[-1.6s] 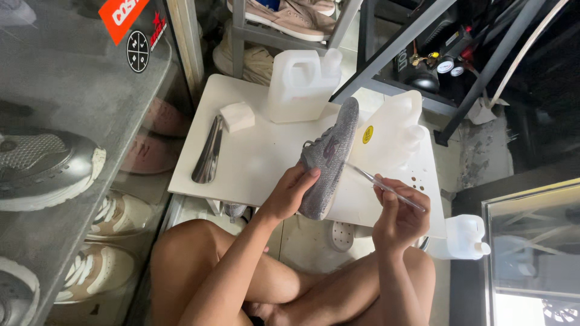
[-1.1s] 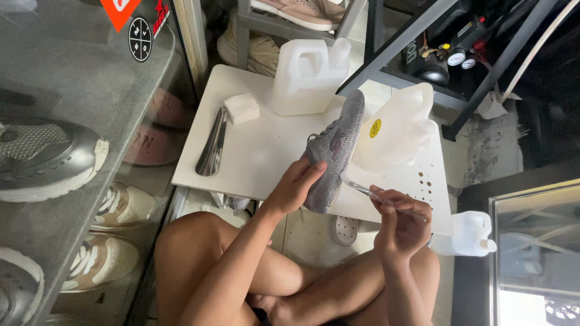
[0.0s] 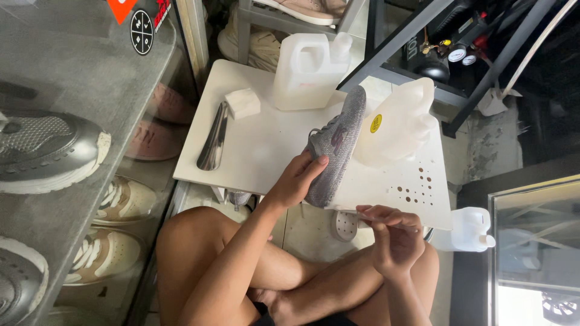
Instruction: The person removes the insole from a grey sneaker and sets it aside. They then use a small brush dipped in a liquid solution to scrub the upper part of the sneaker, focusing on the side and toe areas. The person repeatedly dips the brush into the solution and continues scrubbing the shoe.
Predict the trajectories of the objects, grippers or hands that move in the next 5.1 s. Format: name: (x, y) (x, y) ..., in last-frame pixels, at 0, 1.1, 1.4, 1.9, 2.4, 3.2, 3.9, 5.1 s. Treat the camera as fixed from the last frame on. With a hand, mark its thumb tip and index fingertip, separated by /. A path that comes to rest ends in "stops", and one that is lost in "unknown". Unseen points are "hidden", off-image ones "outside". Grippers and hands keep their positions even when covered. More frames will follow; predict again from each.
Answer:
small clear-handled brush: (372, 216) (470, 114) (447, 111) (440, 119) (455, 111) (485, 106) (443, 127) (398, 145)
left hand: (325, 162)/(339, 154) (326, 162)/(326, 172) (326, 163)/(326, 175) (329, 161)/(337, 172) (327, 163)/(339, 163) (328, 163)/(340, 161) (334, 160)/(342, 173) (317, 157)/(326, 171)
right hand: (379, 226)/(387, 228) (497, 114)/(503, 101) (459, 108)/(446, 104) (437, 128)/(434, 122) (481, 99)/(471, 106) (505, 105)/(504, 105) (459, 121)/(449, 132) (418, 146)/(418, 148)

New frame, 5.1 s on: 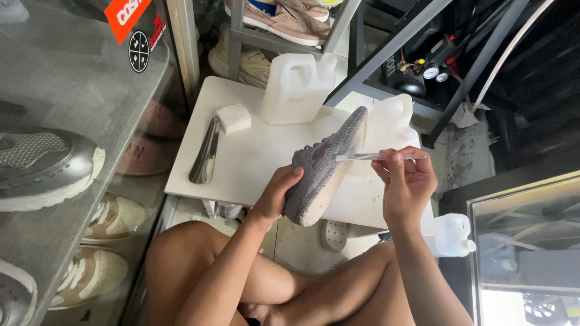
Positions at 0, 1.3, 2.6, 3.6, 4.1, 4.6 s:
grey knit sneaker: (324, 168) (336, 183) (341, 183) (348, 188) (350, 193) (352, 191)
small clear-handled brush: (381, 157) (411, 163) (421, 185) (424, 207) (436, 205) (427, 206)
left hand: (307, 168)/(315, 181) (300, 179)/(304, 195) (316, 189)/(323, 208) (309, 202)/(335, 202) (314, 211)/(329, 220) (320, 216)/(323, 228)
right hand: (399, 157)/(399, 159) (435, 173)/(442, 172) (431, 202)/(442, 204) (439, 221)/(457, 224) (450, 220)/(472, 225) (438, 219)/(460, 221)

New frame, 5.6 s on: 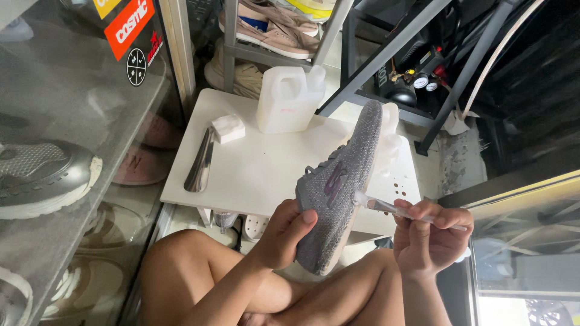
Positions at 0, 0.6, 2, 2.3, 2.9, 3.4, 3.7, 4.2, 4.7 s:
grey knit sneaker: (339, 188) (333, 181) (316, 164) (326, 168) (343, 179) (349, 184) (350, 186) (352, 190) (362, 198)
small clear-handled brush: (408, 213) (405, 218) (385, 257) (407, 257) (421, 251) (429, 251) (431, 251) (440, 243) (468, 211)
left hand: (314, 217)/(308, 234) (314, 219)/(302, 234) (310, 217)/(293, 235) (318, 224)/(295, 244) (327, 243)/(311, 248) (331, 247)/(349, 238) (332, 247)/(336, 251) (332, 251)/(326, 255) (331, 252)/(315, 258)
right hand: (420, 225)/(440, 228) (414, 229)/(436, 236) (406, 271)/(423, 278) (422, 262)/(435, 259) (438, 261)/(452, 259) (444, 263)/(465, 264) (446, 260)/(459, 266) (452, 258)/(478, 269) (485, 230)/(511, 244)

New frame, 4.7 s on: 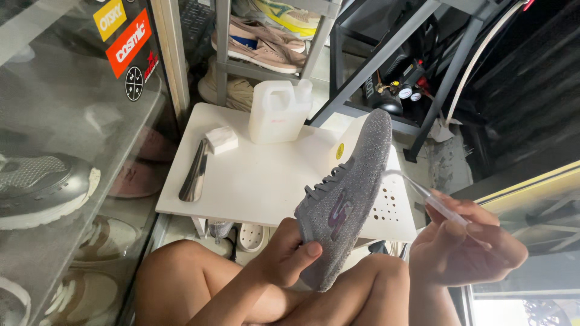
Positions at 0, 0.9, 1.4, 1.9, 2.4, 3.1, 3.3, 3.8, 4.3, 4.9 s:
grey knit sneaker: (346, 200) (319, 185) (340, 198) (335, 194) (327, 187) (309, 170) (306, 163) (311, 164) (291, 163) (293, 166)
small clear-handled brush: (440, 207) (373, 272) (415, 234) (411, 198) (371, 263) (419, 142) (406, 137) (386, 137) (386, 141) (397, 135)
left hand: (319, 251)/(305, 259) (296, 226)/(306, 235) (316, 239)/(303, 250) (313, 230)/(298, 245) (308, 221)/(300, 239) (308, 218)/(299, 225) (303, 211)/(290, 230) (309, 204)/(306, 211) (295, 217)/(302, 211) (298, 223)/(308, 202)
right hand: (456, 224)/(480, 235) (397, 284)/(400, 278) (427, 240)/(439, 242) (430, 215)/(438, 224) (404, 287)/(400, 284) (445, 145)/(442, 144) (424, 134)/(424, 129) (396, 132)/(388, 139) (385, 147)/(381, 145) (420, 126)/(411, 124)

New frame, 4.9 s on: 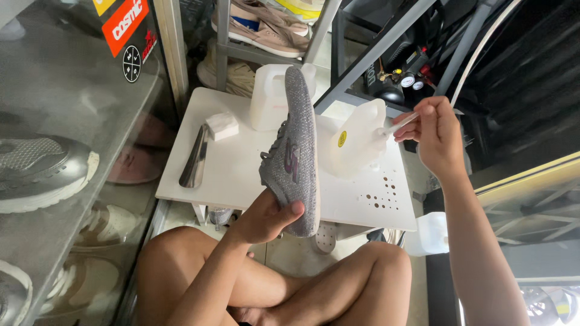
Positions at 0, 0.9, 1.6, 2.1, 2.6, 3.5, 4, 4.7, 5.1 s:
grey knit sneaker: (295, 154) (304, 161) (320, 175) (344, 198) (347, 204) (353, 206) (353, 209) (349, 206) (346, 212)
small clear-handled brush: (401, 124) (401, 131) (403, 137) (422, 147) (439, 148) (467, 144) (480, 138) (487, 155) (486, 147)
left hand: (298, 211)/(309, 191) (299, 199)/(314, 181) (315, 213)/(329, 193) (324, 240)/(342, 214) (324, 250)/(341, 227) (323, 256)/(337, 232) (321, 257)/(337, 232) (316, 258)/(334, 219) (315, 262)/(333, 225)
right hand: (425, 115)/(416, 113) (416, 134)/(412, 134) (421, 135)/(411, 142) (439, 147)/(440, 143) (453, 146)/(461, 141) (489, 141)/(492, 140) (498, 136)/(502, 137) (506, 162)/(526, 166) (503, 161)/(524, 168)

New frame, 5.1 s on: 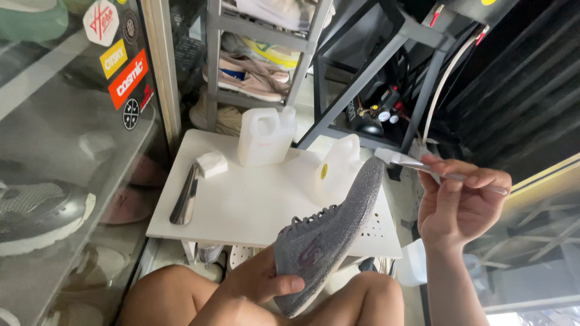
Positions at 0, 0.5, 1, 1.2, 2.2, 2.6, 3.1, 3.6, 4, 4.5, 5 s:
grey knit sneaker: (328, 237) (325, 236) (322, 234) (322, 233) (321, 232) (319, 230) (314, 224) (323, 222) (325, 220) (325, 221) (329, 228)
small clear-handled brush: (440, 172) (442, 172) (421, 184) (418, 188) (410, 198) (401, 205) (384, 233) (396, 231) (410, 234) (424, 238) (449, 213)
left hand: (301, 286)/(318, 251) (300, 282)/(320, 254) (300, 276)/(322, 248) (301, 275)/(323, 246) (304, 275)/(322, 249) (303, 271)/(323, 251) (301, 264)/(317, 240) (314, 270)/(330, 247) (318, 274)/(332, 249) (318, 278)/(317, 232) (314, 285)/(318, 235)
right hand: (454, 184)/(472, 189) (457, 185)/(474, 187) (436, 197)/(452, 196) (433, 199)/(449, 199) (422, 209)/(440, 209) (414, 215)/(430, 218) (401, 240)/(414, 248) (413, 238)/(422, 236) (423, 243)/(436, 243) (433, 247)/(449, 252) (456, 221)/(474, 229)

